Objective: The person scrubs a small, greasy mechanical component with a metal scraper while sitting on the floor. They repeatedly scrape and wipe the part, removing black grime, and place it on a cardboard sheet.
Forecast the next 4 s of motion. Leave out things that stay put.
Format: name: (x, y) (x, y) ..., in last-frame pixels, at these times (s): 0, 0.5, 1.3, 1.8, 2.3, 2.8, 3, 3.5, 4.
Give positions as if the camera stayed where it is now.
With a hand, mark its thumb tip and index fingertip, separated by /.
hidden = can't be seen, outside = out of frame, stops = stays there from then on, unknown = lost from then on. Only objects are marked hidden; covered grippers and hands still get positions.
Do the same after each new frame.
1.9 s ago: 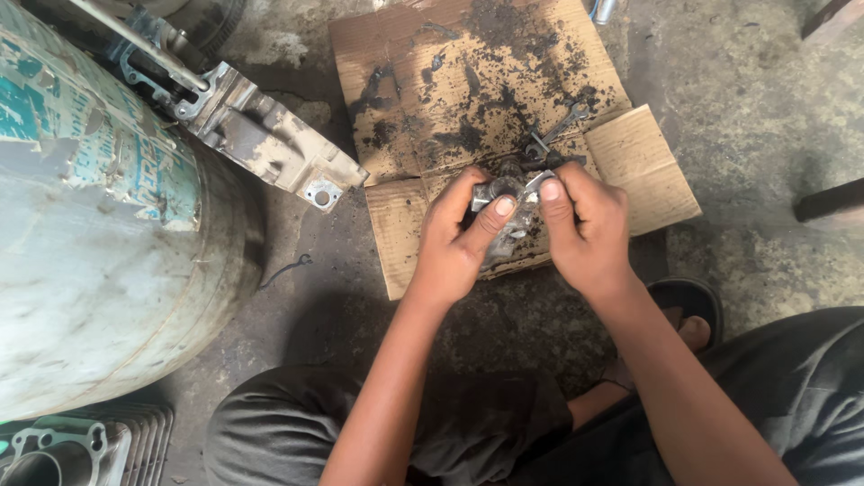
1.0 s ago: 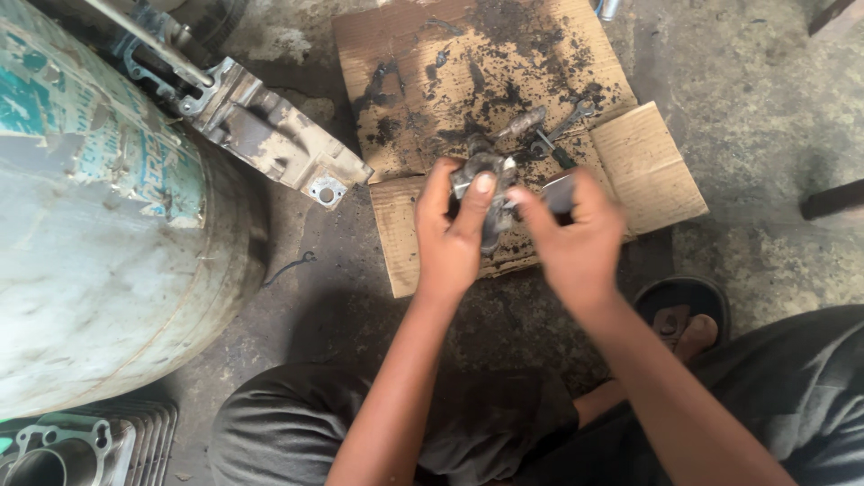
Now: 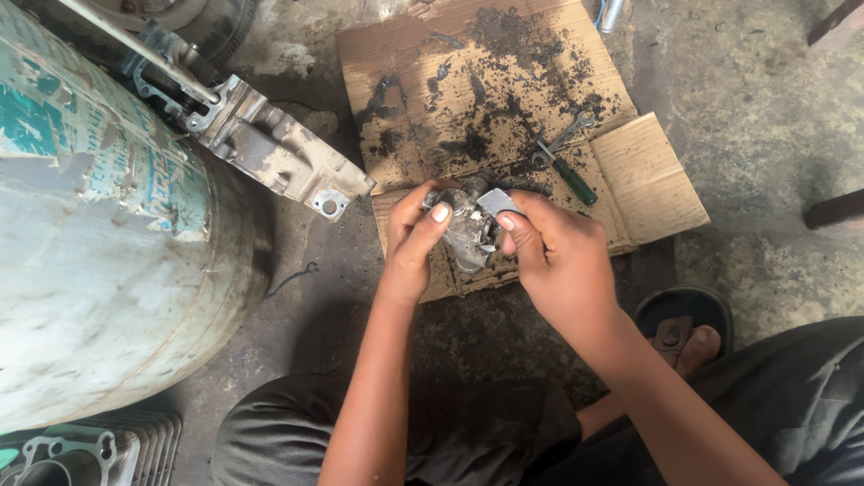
small greasy metal engine part: (467, 224) (483, 237) (503, 234) (491, 229) (491, 231) (479, 229) (478, 228) (486, 236) (509, 243)
flat metal scraper blade: (499, 204) (523, 217) (549, 197) (805, 92) (530, 207) (522, 202) (515, 208) (519, 214) (532, 240)
left hand: (445, 211)/(464, 197) (471, 226)/(479, 209) (502, 231)/(491, 214) (484, 219)/(478, 201) (482, 224)/(478, 211) (467, 214)/(467, 197) (471, 215)/(469, 210) (484, 224)/(478, 211) (514, 245)/(505, 226)
right hand: (504, 216)/(500, 202) (561, 242)/(542, 217) (560, 196)/(555, 228) (784, 107)/(764, 157) (539, 213)/(560, 208) (541, 210)/(541, 194) (546, 218)/(536, 201) (554, 216)/(536, 202) (566, 238)/(545, 233)

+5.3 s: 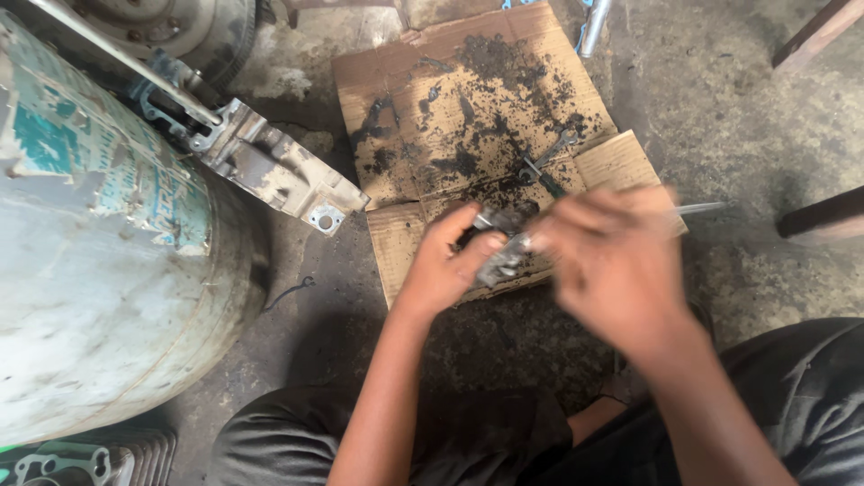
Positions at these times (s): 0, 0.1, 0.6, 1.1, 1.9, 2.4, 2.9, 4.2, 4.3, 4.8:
small greasy metal engine part: (502, 251) (495, 263) (471, 211) (480, 209) (491, 232) (492, 231) (492, 235) (487, 243) (483, 242) (458, 226)
flat metal scraper blade: (521, 244) (492, 265) (567, 181) (557, 180) (493, 197) (502, 191) (505, 199) (562, 171) (551, 173) (510, 205)
left hand: (504, 240)/(500, 236) (515, 238)/(501, 218) (488, 224)/(459, 209) (495, 229)/(464, 211) (507, 249)/(476, 235) (513, 246)/(476, 227) (512, 244)/(470, 228) (505, 247)/(479, 193) (501, 245)/(476, 193) (482, 227)/(459, 195)
right hand: (576, 237)/(539, 232) (521, 256)/(510, 254) (577, 196)/(574, 196) (555, 188)/(556, 198) (517, 181)/(509, 182) (514, 191)/(512, 180) (519, 197)/(523, 195) (569, 170)/(568, 176) (565, 177)/(569, 176) (529, 218)/(529, 204)

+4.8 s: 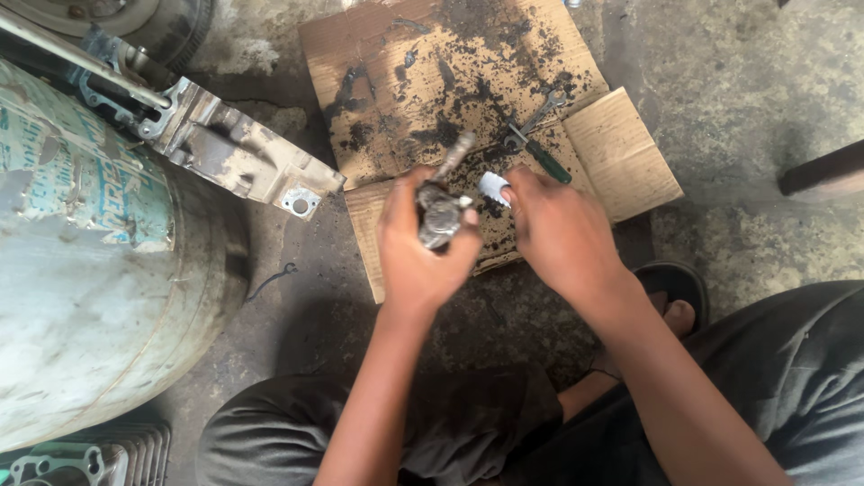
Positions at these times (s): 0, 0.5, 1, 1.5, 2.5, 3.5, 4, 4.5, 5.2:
small greasy metal engine part: (440, 213) (445, 221) (444, 218) (445, 218) (435, 221) (432, 226) (421, 224) (404, 219) (404, 222)
flat metal scraper blade: (495, 188) (496, 197) (477, 208) (474, 224) (471, 213) (469, 231) (476, 272) (567, 188) (452, 220)
left hand: (465, 213)/(441, 180) (411, 199)/(420, 170) (411, 196)/(415, 167) (413, 195)/(424, 169) (392, 191)/(404, 169) (411, 222)/(415, 187) (413, 232)/(398, 187) (362, 212)/(372, 184) (379, 217)/(383, 186)
right hand: (516, 201)/(516, 186) (500, 205)/(503, 216) (486, 216)/(492, 227) (474, 231)/(472, 250) (487, 221)/(490, 209) (474, 237)/(480, 271) (473, 242)/(474, 283) (553, 193)/(579, 216) (461, 225)/(466, 240)

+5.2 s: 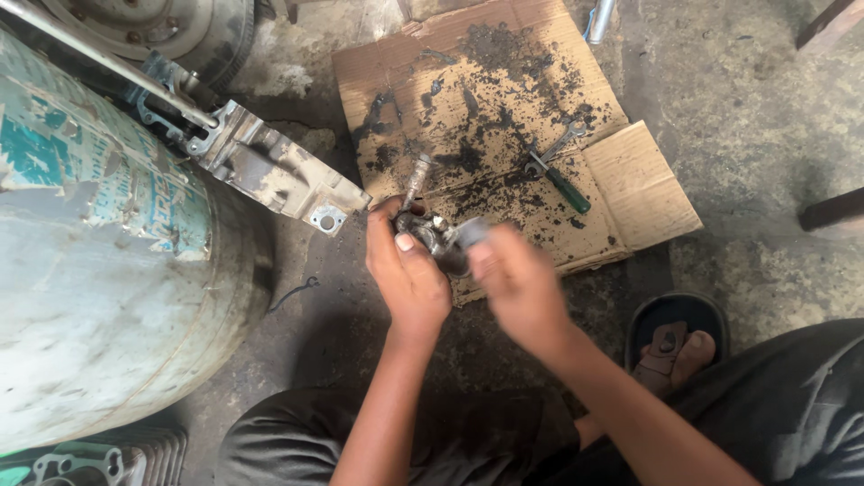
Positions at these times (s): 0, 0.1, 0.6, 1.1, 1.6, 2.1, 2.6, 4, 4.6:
small greasy metal engine part: (428, 236) (434, 238) (424, 234) (436, 238) (428, 238) (441, 236) (432, 244) (400, 237) (424, 240)
flat metal scraper blade: (473, 235) (541, 199) (467, 228) (469, 228) (526, 188) (474, 247) (462, 258) (522, 200) (457, 245)
left hand: (406, 232)/(408, 202) (407, 231)/(405, 198) (399, 229)/(402, 200) (412, 229)/(414, 202) (394, 223)/(399, 196) (424, 229)/(422, 199) (417, 245)/(416, 207) (345, 238)/(363, 207) (407, 243)/(391, 192)
right hand: (481, 240)/(485, 254) (513, 222)/(506, 235) (480, 237)/(484, 251) (488, 247)/(498, 243) (502, 222)/(495, 233) (473, 250)/(469, 249) (467, 266)/(463, 297) (526, 213)/(541, 233) (471, 252)/(470, 281)

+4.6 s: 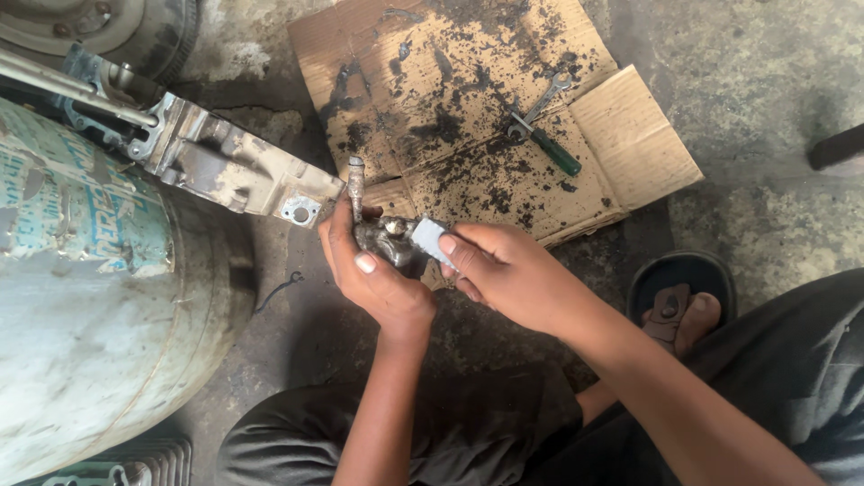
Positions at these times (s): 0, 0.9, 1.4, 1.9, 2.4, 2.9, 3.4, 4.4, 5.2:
small greasy metal engine part: (389, 242) (416, 240) (407, 237) (406, 246) (424, 252) (402, 239) (396, 236) (408, 237) (406, 234)
flat metal scraper blade: (431, 239) (435, 262) (445, 232) (444, 248) (431, 269) (495, 181) (433, 234) (440, 247) (514, 162)
left hand: (365, 250)/(348, 190) (401, 262)/(378, 191) (388, 245)/(373, 188) (385, 259)/(375, 190) (431, 283)/(397, 190) (357, 264)/(360, 185) (355, 248)/(368, 176) (371, 252)/(394, 177) (360, 254)/(360, 164)
right hand: (445, 246)/(449, 276) (454, 261)/(472, 306) (454, 241)/(480, 261) (451, 253)/(466, 284) (448, 272)/(462, 320) (494, 197)/(532, 215) (437, 241)/(464, 251) (446, 251)/(466, 284) (516, 178)/(533, 163)

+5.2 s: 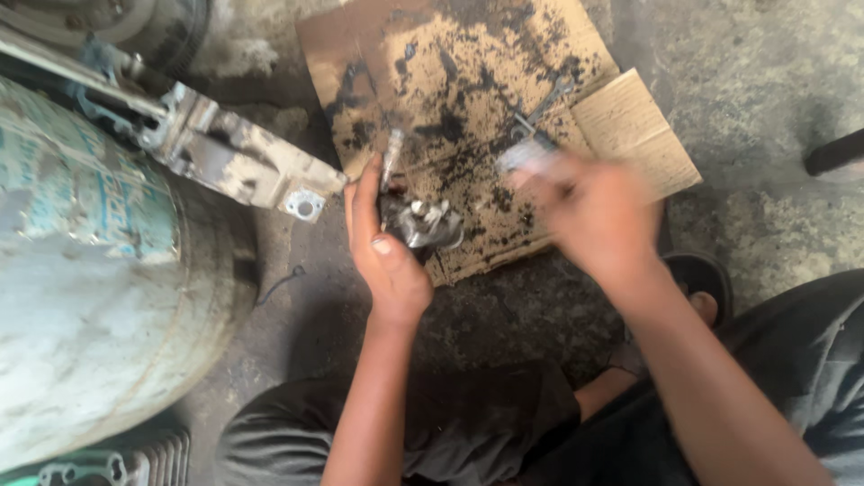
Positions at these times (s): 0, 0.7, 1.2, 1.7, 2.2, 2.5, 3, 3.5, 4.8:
small greasy metal engine part: (420, 223) (423, 217) (421, 213) (437, 209) (426, 210) (436, 214) (437, 219) (438, 219) (446, 214)
flat metal scraper blade: (524, 159) (451, 233) (450, 228) (442, 242) (462, 218) (465, 218) (465, 223) (462, 231) (471, 225)
left hand: (378, 238)/(376, 156) (371, 216)/(399, 156) (371, 208)/(403, 149) (390, 197)/(426, 138) (371, 189)/(412, 141) (392, 193)/(427, 139) (399, 200)/(435, 146) (399, 204)/(438, 151) (409, 202)/(440, 148)
right hand: (526, 175)/(542, 161) (454, 232)/(475, 241) (456, 231)/(475, 238) (445, 244)/(466, 257) (468, 219)/(494, 235) (469, 217)/(495, 230) (469, 221)/(485, 235) (464, 230)/(479, 241) (474, 218)/(484, 243)

